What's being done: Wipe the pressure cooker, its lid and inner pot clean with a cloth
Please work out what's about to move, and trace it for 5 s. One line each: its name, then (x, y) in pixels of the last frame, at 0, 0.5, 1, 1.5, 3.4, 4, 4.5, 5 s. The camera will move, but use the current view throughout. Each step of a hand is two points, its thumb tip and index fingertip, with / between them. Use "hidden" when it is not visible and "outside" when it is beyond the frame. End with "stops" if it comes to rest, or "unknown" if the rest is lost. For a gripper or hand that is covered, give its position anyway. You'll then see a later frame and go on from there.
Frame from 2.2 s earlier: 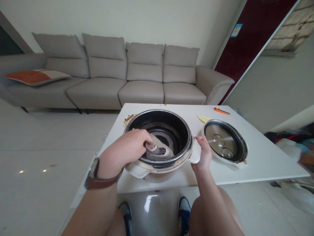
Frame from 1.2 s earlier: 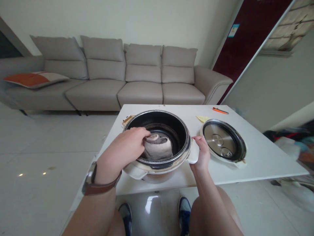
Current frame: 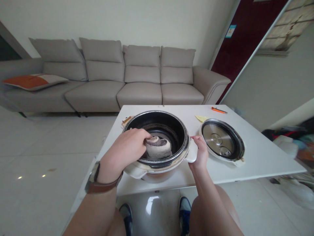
beige patterned cloth: (158, 147) (162, 152) (169, 132) (155, 149) (172, 142) (165, 136) (170, 142) (163, 131)
pressure cooker body: (156, 150) (156, 151) (156, 151) (156, 151) (162, 154) stops
left hand: (142, 143)/(151, 145) (146, 152)/(155, 159) (158, 139)/(169, 138) (138, 145)/(148, 148) (168, 154)/(168, 154) (164, 133)/(164, 134) (164, 154)/(172, 145) (157, 132)/(159, 132)

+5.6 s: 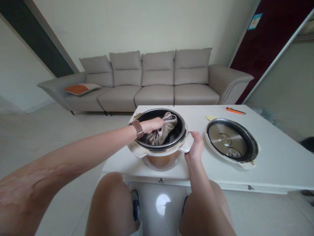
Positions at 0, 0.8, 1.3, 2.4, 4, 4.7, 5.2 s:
beige patterned cloth: (163, 130) (160, 127) (157, 125) (154, 128) (91, 102) (106, 134) (118, 123)
pressure cooker body: (160, 142) (159, 143) (159, 144) (160, 143) (160, 142) (149, 141) (169, 136)
gold inner pot with black lining: (159, 130) (159, 130) (159, 130) (159, 130) (159, 130) (162, 129) (174, 125)
right hand: (192, 132)/(191, 135) (193, 132)/(191, 135) (192, 133)/(190, 135) (191, 134)/(190, 135) (192, 134)/(191, 135) (190, 141)/(193, 135) (198, 128)/(195, 124)

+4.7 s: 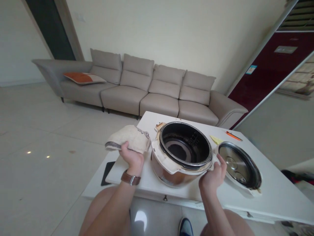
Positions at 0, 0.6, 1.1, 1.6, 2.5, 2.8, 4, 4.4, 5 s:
beige patterned cloth: (130, 138) (141, 129) (149, 122) (147, 127) (145, 138) (143, 137) (142, 137) (143, 138) (145, 141)
pressure cooker body: (181, 156) (186, 151) (180, 136) (178, 132) stops
gold inner pot with black lining: (185, 144) (190, 141) (183, 126) (182, 121) (181, 120) (181, 119) (196, 105) (224, 122) (228, 183)
right hand: (217, 162)/(216, 156) (220, 149)/(216, 145) (207, 132)/(204, 129) (202, 121)/(202, 122) (179, 128)/(182, 129) (179, 127)/(181, 129) (207, 99)/(210, 102) (258, 104)/(254, 102) (256, 171)/(253, 177)

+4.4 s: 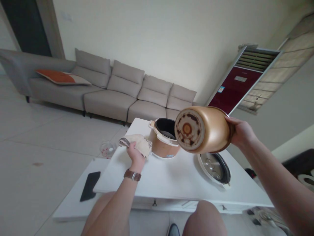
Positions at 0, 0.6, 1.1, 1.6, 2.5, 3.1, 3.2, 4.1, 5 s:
beige patterned cloth: (137, 144) (140, 146) (142, 150) (151, 149) (165, 148) (175, 154) (169, 150) hidden (169, 156)
gold inner pot with black lining: (204, 130) (210, 177) (192, 177) (186, 174) (184, 171) (186, 170) (185, 169) (185, 169) (189, 172)
left hand: (136, 142)/(134, 139) (138, 145)/(138, 139) (141, 147)/(139, 144) unknown
right hand: (223, 118)/(221, 116) (223, 163)/(222, 169) (198, 164)/(203, 171) (195, 162)/(194, 167) (194, 156)/(191, 160) (197, 156)/(194, 159) (197, 156)/(195, 159) (197, 155)/(195, 159) (201, 155)/(201, 165)

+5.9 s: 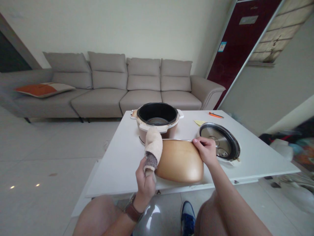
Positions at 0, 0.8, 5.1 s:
beige patterned cloth: (153, 148) (159, 152) hidden
left hand: (151, 166)/(151, 157) (158, 170)/(158, 155) unknown
right hand: (192, 139)/(194, 149) (190, 142)/(188, 147) (196, 140)/(205, 154)

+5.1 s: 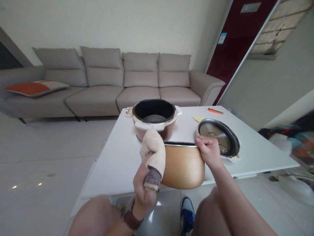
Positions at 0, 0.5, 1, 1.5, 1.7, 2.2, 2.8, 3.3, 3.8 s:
beige patterned cloth: hidden (151, 150) (156, 156) (157, 153) (156, 154) (153, 151) (164, 162) (148, 151) (147, 153)
gold inner pot with black lining: (181, 165) (179, 159) (180, 160) (179, 156) (180, 157) (183, 155) (185, 159) (179, 157) (175, 156)
right hand: (194, 138)/(204, 152) (196, 131)/(200, 144) (197, 131)/(200, 145) (188, 136)/(186, 137) (188, 135)/(188, 140) (196, 133)/(198, 142) (192, 136)/(195, 143) stops

